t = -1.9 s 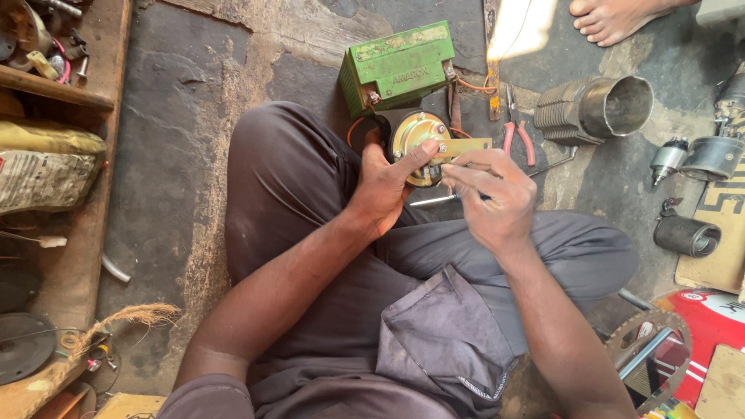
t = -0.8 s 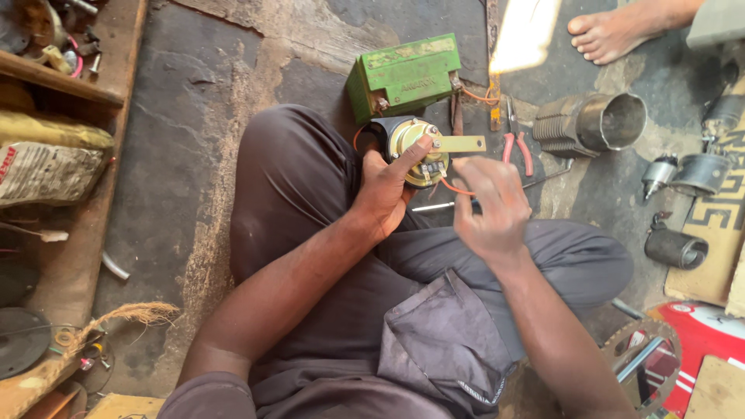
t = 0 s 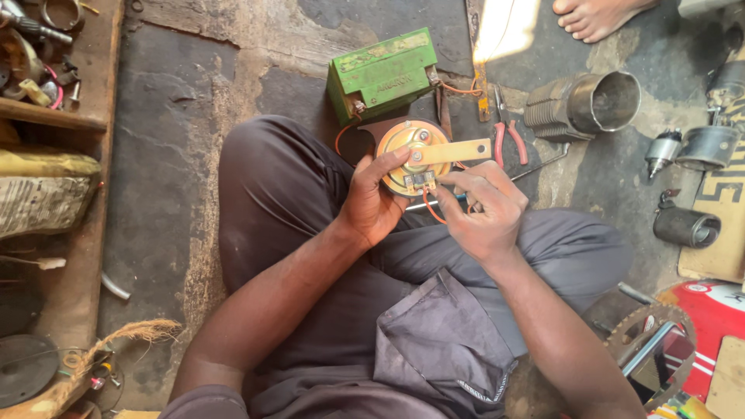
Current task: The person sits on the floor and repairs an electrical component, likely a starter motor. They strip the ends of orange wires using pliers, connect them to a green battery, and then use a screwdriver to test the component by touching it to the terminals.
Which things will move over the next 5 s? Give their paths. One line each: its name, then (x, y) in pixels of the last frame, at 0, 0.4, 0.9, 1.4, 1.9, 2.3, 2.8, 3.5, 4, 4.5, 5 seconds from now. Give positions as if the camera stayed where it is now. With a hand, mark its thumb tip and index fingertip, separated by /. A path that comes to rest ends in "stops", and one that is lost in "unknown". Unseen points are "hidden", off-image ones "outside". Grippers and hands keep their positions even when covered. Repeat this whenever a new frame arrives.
brass and black electric horn with bracket: (412, 155) (409, 153) (404, 152) (403, 151) (400, 148) (401, 147) (400, 148) (409, 143) (414, 146) (402, 141) (401, 142)
orange wire lead: (430, 208) (425, 204) (426, 199) (427, 203) (426, 203) (427, 191) (426, 191) (434, 207) (429, 211) stops
left hand: (401, 149)/(421, 140) (399, 149)/(414, 136) (402, 157)/(405, 134) (400, 157)/(395, 128) (411, 157)/(402, 132) (421, 161)/(408, 137) (418, 163)/(406, 138) (430, 168)/(370, 112) (433, 183)/(374, 100) (426, 176)/(357, 95) (423, 180)/(359, 98)
right hand: (437, 187)/(445, 175) (437, 186)/(444, 179) (438, 188)/(446, 180) (441, 190)/(450, 182) (440, 184)/(443, 170) (425, 189)/(437, 174) (429, 182)/(438, 173) (443, 178)/(448, 172) (452, 173)/(459, 172) (447, 185)/(437, 168) (434, 189)/(434, 175)

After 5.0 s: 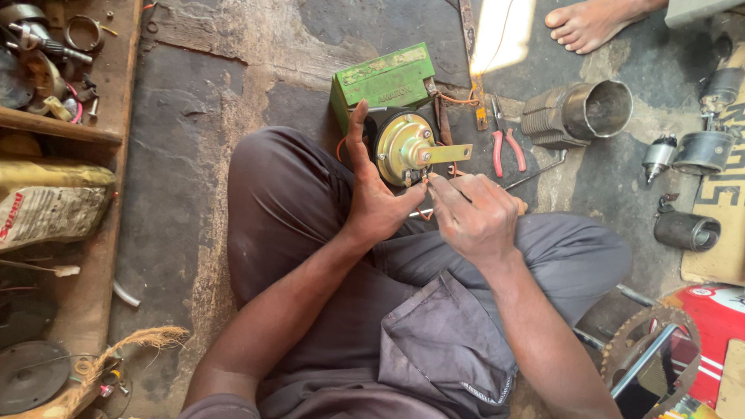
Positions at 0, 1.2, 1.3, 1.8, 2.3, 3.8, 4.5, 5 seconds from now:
brass and black electric horn with bracket: (403, 145) (406, 141) (408, 143) (411, 145) (410, 145) (422, 153) (410, 146) (407, 146)
left hand: (425, 182)/(361, 104) (424, 180)/(371, 110) (426, 182)/(376, 110) (426, 188)/(388, 115) (423, 189)/(386, 114) (424, 196)/(397, 134) (425, 188)/(383, 120) (421, 187)/(381, 119)
right hand: (435, 190)/(435, 176) (443, 188)/(446, 174) (441, 189)/(437, 178) (442, 190)/(442, 177) (440, 190)/(444, 182) (443, 190)/(447, 196) (438, 189)/(441, 187) (445, 186)/(450, 176)

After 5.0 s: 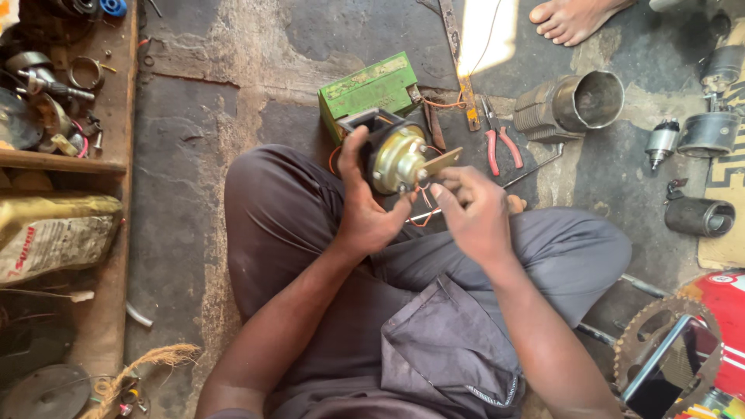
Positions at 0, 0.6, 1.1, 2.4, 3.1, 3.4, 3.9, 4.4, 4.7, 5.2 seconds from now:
brass and black electric horn with bracket: (392, 155) (400, 158) (384, 150) (387, 168) (413, 89) (436, 21) (440, 37) (452, 49) (452, 47) (432, 38)
orange wire lead: (421, 219) (421, 219) (420, 192) (464, 197) (431, 158) (431, 133) (412, 121) (405, 134) (406, 143) (490, 101)
left hand: (410, 194)/(363, 132) (415, 199)/(373, 137) (394, 169)/(344, 124) (393, 177)/(381, 139) (432, 105)/(426, 58) (446, 53)/outside (452, 74)/(465, 36) (449, 82)/(469, 36) (455, 79)/(469, 33) (443, 63)/(433, 45)
right hand: (435, 191)/(439, 181) (433, 190)/(430, 193) (407, 204)/(428, 172) (428, 191)/(433, 172) (454, 131)/(458, 117) (453, 88)/(454, 78) (448, 104)/(449, 98) (431, 114)/(430, 111) (430, 113)/(429, 108) (422, 125)/(441, 121)

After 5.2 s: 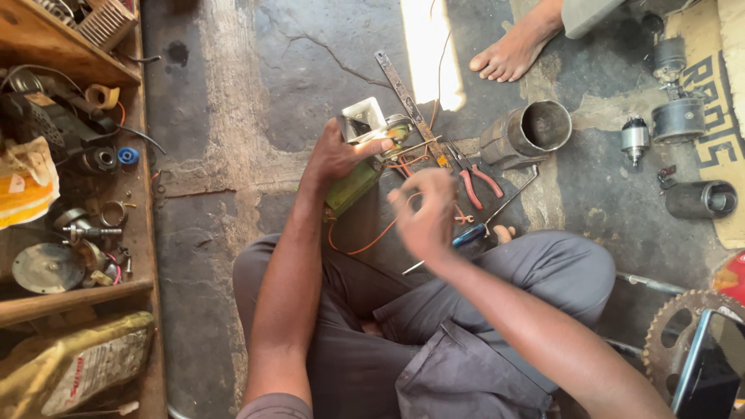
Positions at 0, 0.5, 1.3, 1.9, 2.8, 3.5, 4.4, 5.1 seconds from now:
brass and black electric horn with bracket: (377, 128) (359, 116) (311, 128) (326, 119) (322, 115) stops
blue-handled screwdriver: (452, 246) (452, 246) (452, 246) (452, 246) (452, 246) (439, 246) (447, 201) (387, 166)
left hand: (391, 146)/(381, 131) (353, 121)/(354, 115) (314, 125)/(308, 123) (337, 121)/(328, 124) (345, 130)/(335, 117) (342, 131)/(336, 117) (333, 128)/(327, 117) (335, 131)/(328, 116)
right hand: (391, 200)/(405, 193) (321, 217)/(327, 176) (385, 214)/(351, 207) (382, 209)/(350, 203) (370, 212)/(353, 203) (411, 270)/(415, 259) (466, 220)/(445, 198) (398, 191)/(396, 161)

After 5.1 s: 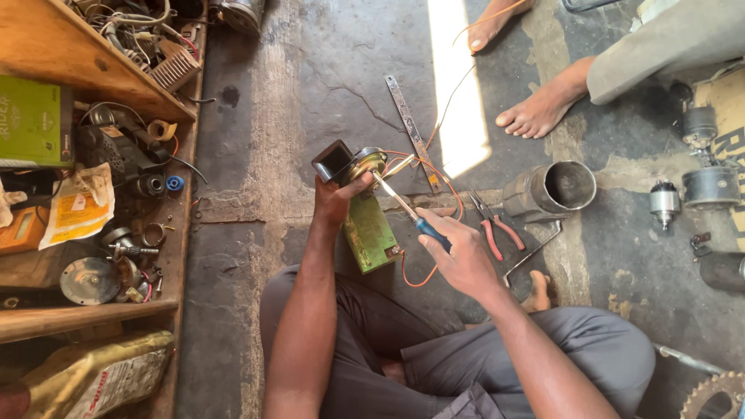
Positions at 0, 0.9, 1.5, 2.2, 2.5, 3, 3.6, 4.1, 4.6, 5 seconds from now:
blue-handled screwdriver: (413, 215) (413, 215) (415, 212) (416, 224) (416, 217) (416, 226) (411, 224) (415, 222) (420, 229) (412, 226)
right hand: (424, 239)/(423, 210) (423, 237)/(424, 208) (425, 236)/(424, 207) (424, 235)/(416, 219) (420, 240)/(429, 215) (428, 232)/(418, 231) (415, 240)/(421, 222) (418, 244)/(429, 228) (430, 239)/(425, 231) (414, 245)/(422, 220)

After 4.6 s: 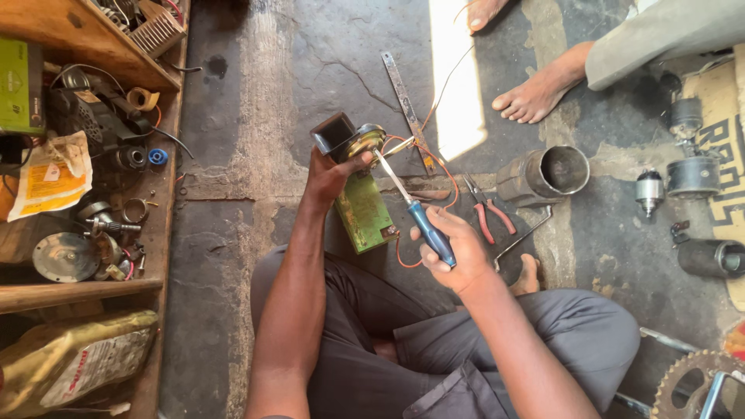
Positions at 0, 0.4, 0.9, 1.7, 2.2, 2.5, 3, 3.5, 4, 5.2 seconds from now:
right hand: (423, 218)/(419, 210) (408, 224)/(417, 198) (419, 217)/(422, 204) (423, 218)/(424, 203) (408, 224)/(415, 201) (426, 218)/(421, 208) (412, 219)/(417, 198) (415, 220)/(423, 199) (429, 210)/(423, 202) (415, 226)/(421, 202)

